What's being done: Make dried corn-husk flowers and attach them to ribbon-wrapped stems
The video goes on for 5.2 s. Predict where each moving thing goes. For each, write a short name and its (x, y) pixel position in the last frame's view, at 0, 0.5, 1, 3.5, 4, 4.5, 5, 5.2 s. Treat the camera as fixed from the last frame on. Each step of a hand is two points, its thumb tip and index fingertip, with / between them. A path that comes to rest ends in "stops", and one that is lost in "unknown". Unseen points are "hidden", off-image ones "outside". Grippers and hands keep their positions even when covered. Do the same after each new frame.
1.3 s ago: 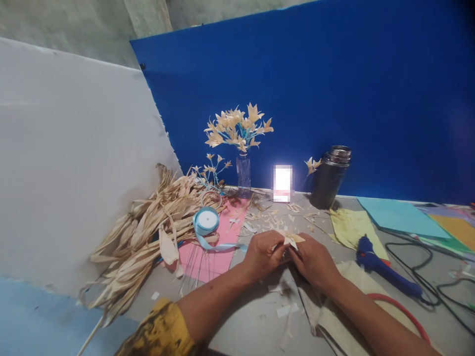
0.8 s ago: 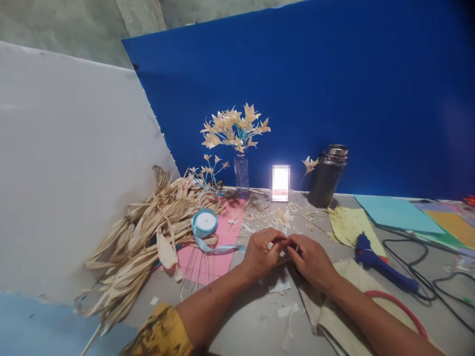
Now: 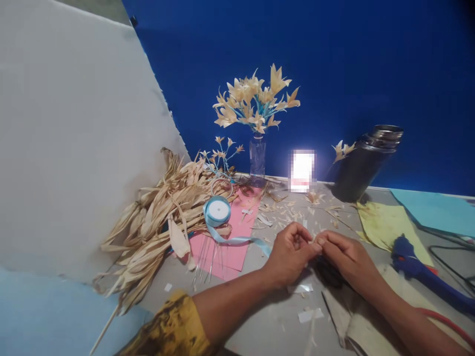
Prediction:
black-handled scissors: hidden hidden hidden hidden (325, 264) (277, 269) (272, 268) (280, 259)
left hand: (325, 246)/(311, 244) (326, 243)/(309, 245) (326, 252)/(318, 253) (218, 241)/(219, 230) (229, 239)/(230, 213) (241, 218)/(247, 211) (234, 210)/(254, 218) (224, 211)/(240, 214)
right hand: (316, 238)/(323, 256) (311, 244)/(320, 264) (318, 236)/(309, 230) unknown

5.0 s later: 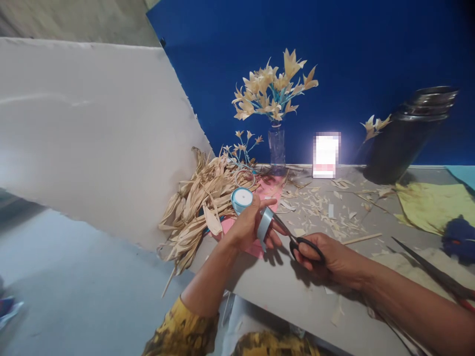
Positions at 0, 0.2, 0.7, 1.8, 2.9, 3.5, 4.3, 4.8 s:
black-handled scissors: (295, 240) (302, 233) (299, 234) (287, 230) (306, 211) (309, 207) (312, 210) (306, 217)
cut blue ribbon strip: hidden hidden hidden hidden (279, 230) (288, 233) (304, 238) (284, 256)
left hand: (256, 192)/(276, 201) (248, 193)/(262, 198) (266, 216)/(263, 216) (276, 215)/(268, 217) (268, 223)/(273, 221) (201, 119)/(188, 129) (275, 220)/(275, 222) (281, 220)/(299, 222)
right hand: (293, 246)/(303, 263) (300, 233)/(304, 253) (297, 236)/(303, 256) (290, 233)/(278, 247) (294, 221)/(304, 231) (298, 213)/(304, 225) (294, 228)/(298, 221) (290, 236)/(295, 228)

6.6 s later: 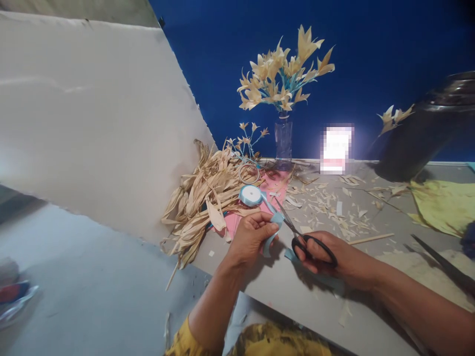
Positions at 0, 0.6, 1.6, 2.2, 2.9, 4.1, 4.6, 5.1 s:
black-handled scissors: (299, 237) (298, 235) (302, 234) (351, 189) (341, 191) (336, 193) (322, 208) (315, 210)
cut blue ribbon strip: hidden hidden hidden (279, 223) (289, 226) (323, 262) stops
left hand: (281, 225)/(274, 225) (280, 223)/(271, 228) (286, 222)/(276, 228) (280, 228)/(272, 197) (286, 225)/(296, 220) (267, 206)/(266, 212) (274, 196)/(265, 197) (283, 199)/(278, 207)
right hand: (300, 244)/(306, 267) (304, 230)/(303, 260) (313, 223)/(307, 256) (350, 186)/(334, 206) (334, 188)/(332, 206) (324, 195)/(334, 214) (315, 210)/(325, 230) (311, 205)/(310, 232)

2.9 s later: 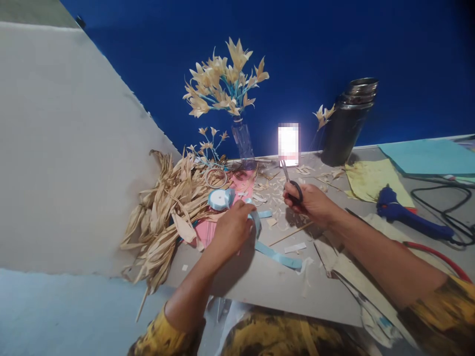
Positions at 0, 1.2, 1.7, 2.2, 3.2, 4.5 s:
black-handled scissors: (290, 185) (287, 187) (277, 203) (273, 206) (268, 218) (277, 199)
cut blue ribbon strip: (256, 224) (285, 252) stops
left hand: (252, 224)/(261, 218) (233, 209)/(234, 215) (238, 199)/(231, 201) (246, 201)/(244, 209) (251, 197)/(245, 193) (267, 181)/(265, 196)
right hand: (283, 184)/(287, 200) (278, 191)/(289, 206) (271, 206)/(282, 222) (268, 202)/(272, 226) (263, 211)/(268, 235) (278, 193)/(277, 215)

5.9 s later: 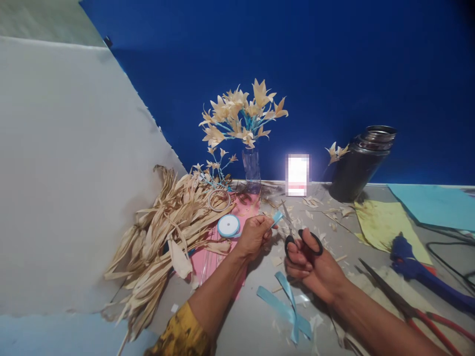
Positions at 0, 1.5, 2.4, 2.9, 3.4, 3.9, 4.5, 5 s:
black-handled scissors: (295, 237) (316, 221) (292, 241) (284, 264) (283, 268) (286, 259) (284, 255) (282, 254)
cut blue ribbon strip: (275, 219) (288, 316) (278, 307) stops
left hand: (276, 217)/(274, 229) (278, 313)/(286, 310) (254, 232)/(253, 222) (264, 243)/(262, 213) (266, 247)/(260, 208) (249, 217)/(267, 220) (267, 236)/(256, 233) (272, 242)/(261, 242)
right hand: (301, 227)/(294, 252) (314, 215)/(309, 229) (288, 241)/(292, 263) (279, 270)/(291, 288) (280, 277)/(294, 291) (281, 268)/(296, 281) (287, 248)/(285, 272) (290, 246)/(282, 273)

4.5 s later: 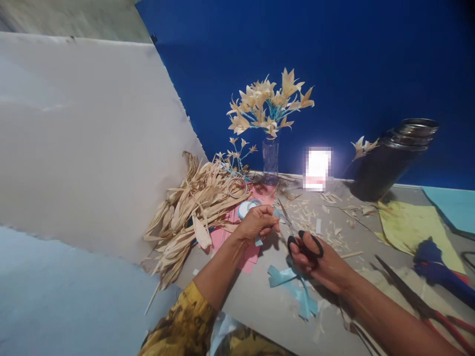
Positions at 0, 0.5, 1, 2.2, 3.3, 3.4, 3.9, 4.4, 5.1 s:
black-handled scissors: (297, 236) (295, 235) (295, 237) (294, 243) (319, 218) (324, 215) (317, 220) (315, 219) (310, 241)
left hand: (282, 218)/(271, 217) (286, 225)/(275, 224) (285, 228)/(273, 228) (286, 234)/(274, 235) (275, 216)/(270, 222) (260, 205)/(257, 206) (253, 219)/(242, 208) (229, 191)/(224, 183) (312, 228)/(298, 235)
right hand: (301, 230)/(296, 253) (304, 228)/(293, 252) (305, 231)/(299, 254) (299, 238)/(299, 262) (326, 212)/(318, 227) (322, 214)/(314, 227) (309, 221)/(312, 237) (305, 224)/(310, 239) (304, 254)/(304, 258)

